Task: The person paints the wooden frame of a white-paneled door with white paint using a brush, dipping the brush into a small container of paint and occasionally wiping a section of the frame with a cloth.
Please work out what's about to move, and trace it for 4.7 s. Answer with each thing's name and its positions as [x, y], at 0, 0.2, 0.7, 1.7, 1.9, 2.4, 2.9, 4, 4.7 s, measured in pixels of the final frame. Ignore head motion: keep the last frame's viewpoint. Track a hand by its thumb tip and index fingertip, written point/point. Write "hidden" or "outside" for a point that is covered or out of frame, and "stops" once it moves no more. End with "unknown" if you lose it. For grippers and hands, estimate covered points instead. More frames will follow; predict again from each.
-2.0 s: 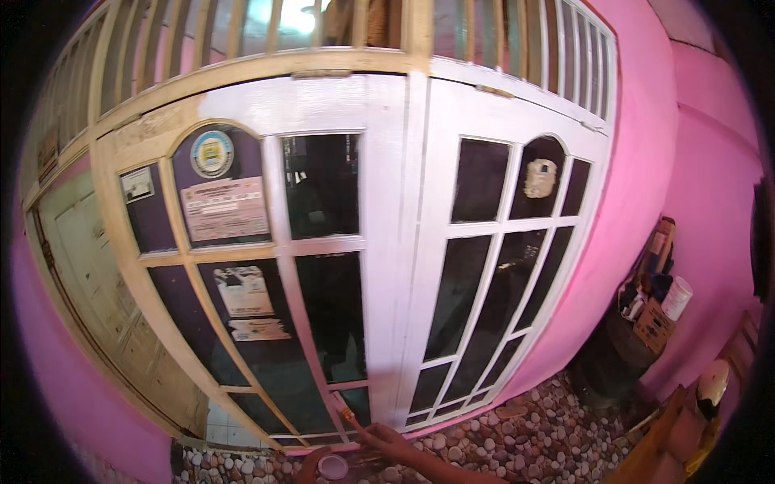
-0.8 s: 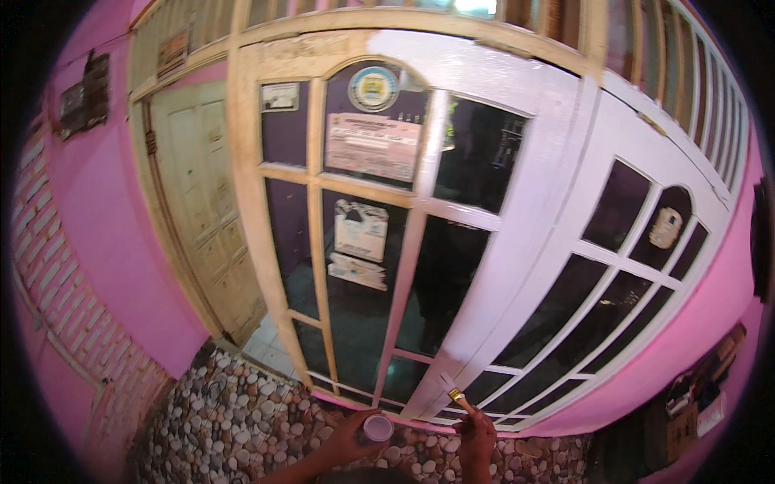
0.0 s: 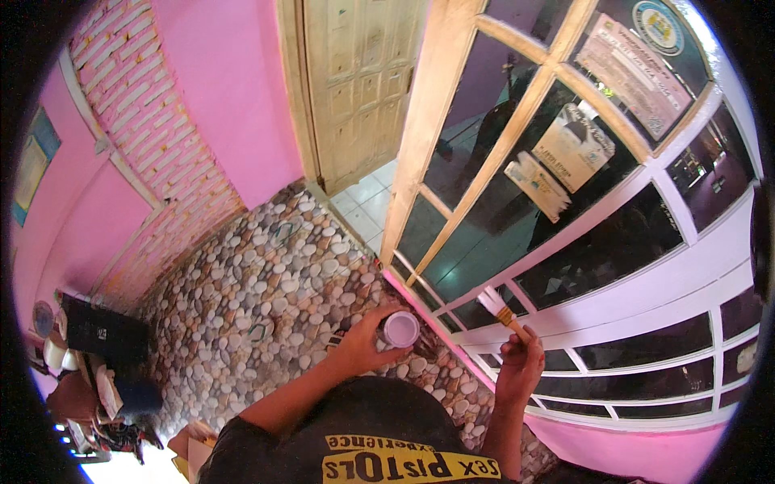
wooden-handled paintbrush: [512, 323] [502, 319] [447, 310] [477, 313] [477, 308] [401, 262] [397, 244] [446, 204] [438, 169]
small paint can: [400, 330] [388, 319] [377, 306] [377, 276] [386, 270] [381, 264] [378, 252] [425, 215] [408, 169]
left hand: [407, 352]/[400, 309] [397, 339]/[389, 298] [385, 324]/[377, 284] [390, 295]/[380, 253] [395, 291]/[391, 249] [382, 286]/[390, 243] [377, 273]/[388, 232] [421, 236]/[432, 200] [404, 189]/[418, 157]
right hand: [540, 338]/[527, 326] [531, 326]/[520, 316] [467, 314]/[466, 305] [505, 319]/[498, 312] [509, 317]/[500, 314] [400, 259]/[410, 259] [392, 237]/[403, 241] [443, 200]/[451, 202] [458, 164]/[455, 171]

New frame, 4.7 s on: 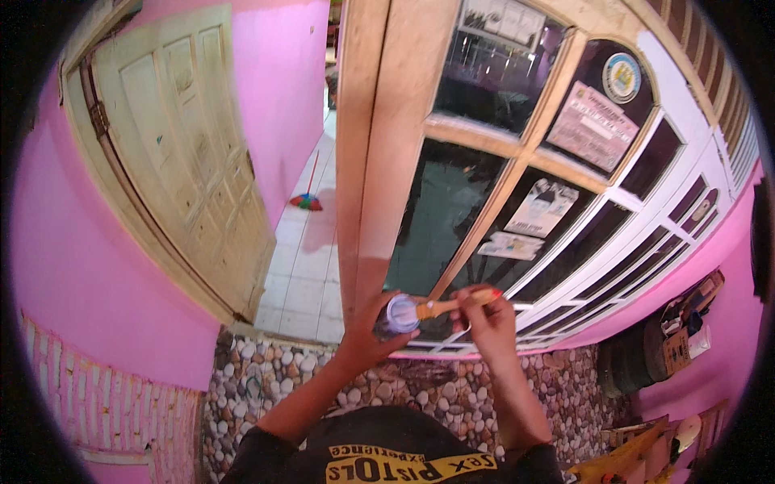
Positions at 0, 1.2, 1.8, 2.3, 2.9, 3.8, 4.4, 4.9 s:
wooden-handled paintbrush: [444, 306] [451, 275] [458, 218] [462, 104] [451, 71] [450, 74] [468, 9] outside
small paint can: [400, 315] [394, 285] [381, 290] [351, 324] [346, 340] [334, 352] [340, 355] [344, 354]
left hand: [413, 336]/[397, 296] [413, 308]/[388, 260] [399, 310]/[373, 267] [371, 342]/[345, 304] [366, 359]/[343, 322] [354, 368]/[330, 335] [357, 368]/[335, 337] [361, 369]/[341, 337]
right hand: [462, 293]/[458, 297] [479, 260]/[467, 269] [496, 209]/[476, 211] [484, 108]/[477, 103] [462, 85]/[460, 74] [470, 86]/[469, 79] [493, 12]/[489, 15] outside

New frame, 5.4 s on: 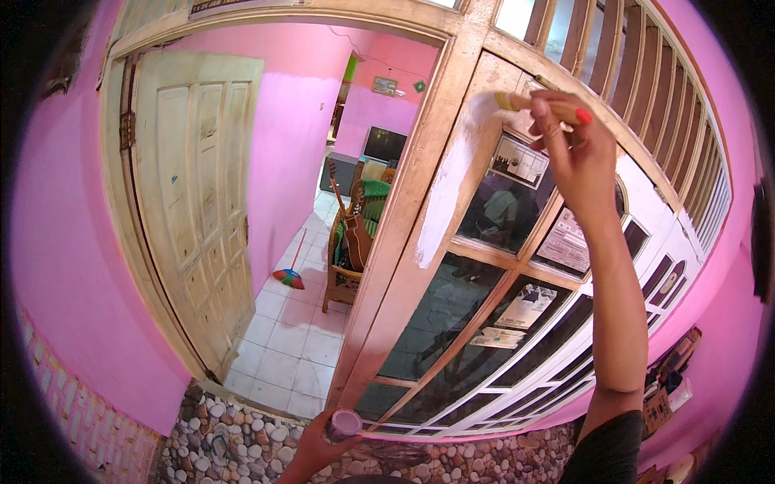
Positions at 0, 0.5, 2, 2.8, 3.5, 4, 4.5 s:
wooden-handled paintbrush: [526, 104] [483, 178] [513, 96] [529, 107] [453, 252] [432, 287] [477, 210]
right hand: [538, 111]/[533, 102] [498, 204]/[484, 174] [518, 135]/[504, 96] [531, 142]/[525, 104] [464, 266]/[459, 255] [445, 293]/[442, 285] [480, 240]/[472, 215]

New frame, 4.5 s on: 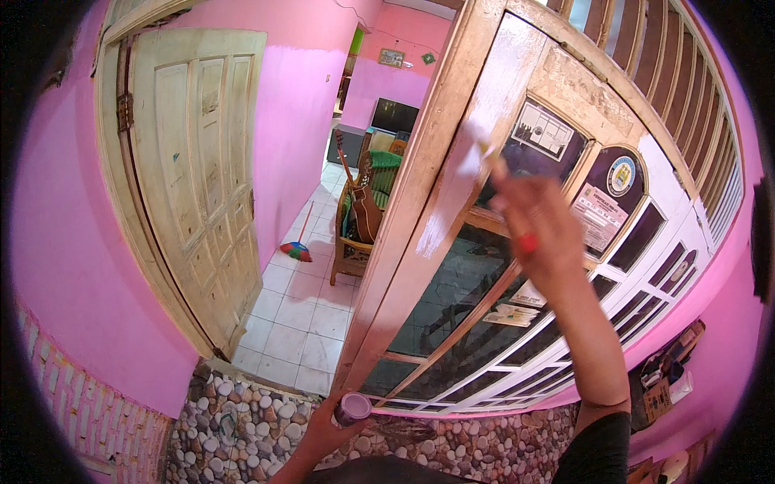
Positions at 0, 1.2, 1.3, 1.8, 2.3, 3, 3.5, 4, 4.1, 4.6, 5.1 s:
wooden-handled paintbrush: [501, 179] [445, 256] [471, 228] [461, 265] [413, 383] [393, 381] [412, 372] [421, 365] [422, 361] [426, 325] [420, 330]
small paint can: [354, 409] [352, 408] [349, 408] [353, 406] [364, 389] [369, 388] [371, 383] [379, 366] [381, 362] [383, 345] [370, 366]
left hand: [369, 423]/[350, 392] [369, 423]/[349, 392] [367, 425]/[346, 393] [368, 422]/[349, 391] [377, 406]/[360, 370] [379, 404]/[365, 368] [383, 398]/[368, 364] [393, 382]/[376, 351] [395, 377]/[378, 346] [399, 357]/[382, 327] [386, 378]/[365, 348]
right hand: [504, 212]/[497, 185] [453, 267]/[449, 253] [474, 241]/[471, 225] [464, 277]/[462, 261] [420, 384]/[420, 376] [394, 381]/[397, 374] [431, 361]/[423, 366] [445, 359]/[433, 363] [445, 355]/[435, 358] [440, 325]/[435, 319] [428, 337]/[426, 330]

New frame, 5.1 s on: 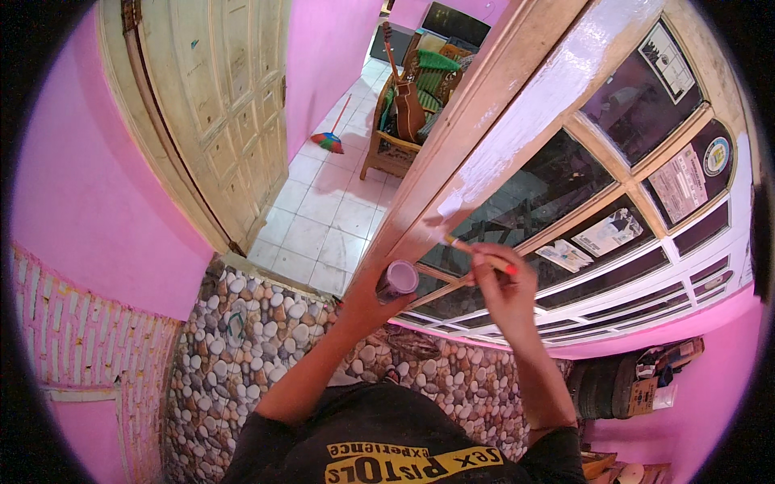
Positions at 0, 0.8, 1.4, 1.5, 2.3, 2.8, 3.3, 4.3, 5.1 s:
wooden-handled paintbrush: [470, 249] [473, 245] [499, 228] [469, 261] [442, 259] [473, 221] [495, 200] [491, 236] [586, 168]
small paint can: [398, 281] [371, 310] [369, 317] [368, 318] [362, 324] [359, 327] [364, 327] [369, 328] [378, 322]
left hand: [415, 299]/[396, 259] [385, 327]/[368, 290] [382, 334]/[368, 298] [381, 335]/[366, 299] [376, 341]/[359, 305] [373, 344]/[355, 307] [378, 344]/[363, 307] [384, 346]/[367, 310] [391, 342]/[376, 304]
right hand: [479, 260]/[477, 251] [485, 251]/[485, 240] [514, 241]/[515, 232] [475, 269]/[477, 262] [454, 276]/[449, 261] [482, 244]/[481, 228] [504, 215]/[505, 202] [504, 253]/[505, 237] [581, 195]/[586, 177]

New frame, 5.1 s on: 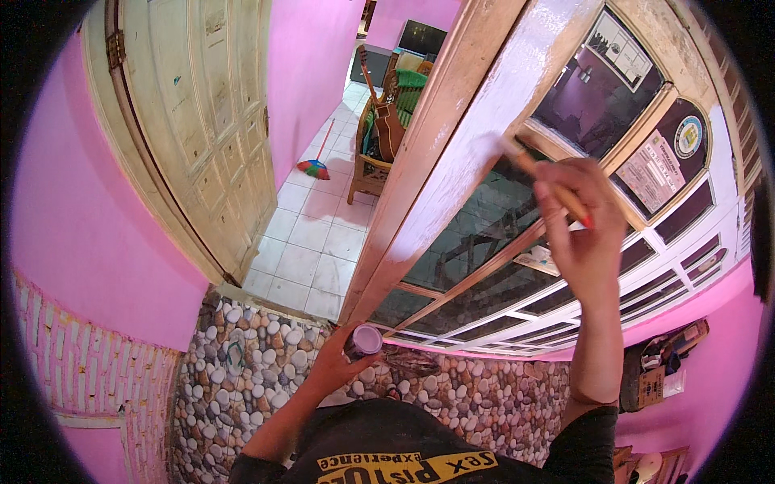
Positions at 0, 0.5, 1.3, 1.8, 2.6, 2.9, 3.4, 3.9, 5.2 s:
wooden-handled paintbrush: [539, 173] [483, 211] [527, 210] [563, 183] [483, 294] [431, 330] [424, 324] [446, 313] [541, 195]
small paint can: [364, 341] [363, 344] [366, 348] [366, 348] [376, 331] [382, 328] [383, 329] [390, 313] [390, 313]
left hand: [378, 359]/[361, 324] [377, 359]/[360, 324] [381, 363]/[366, 329] [383, 365]/[364, 328] [391, 350]/[371, 310] [395, 348]/[378, 306] [395, 347]/[382, 306] [401, 334]/[387, 290] [404, 334]/[386, 293]
right hand: [536, 200]/[540, 182] [491, 235]/[491, 220] [535, 239]/[542, 223] [575, 206]/[580, 197] [500, 300]/[510, 289] [434, 334]/[440, 318] [426, 327]/[431, 312] [470, 303]/[464, 305] [540, 214]/[548, 202]

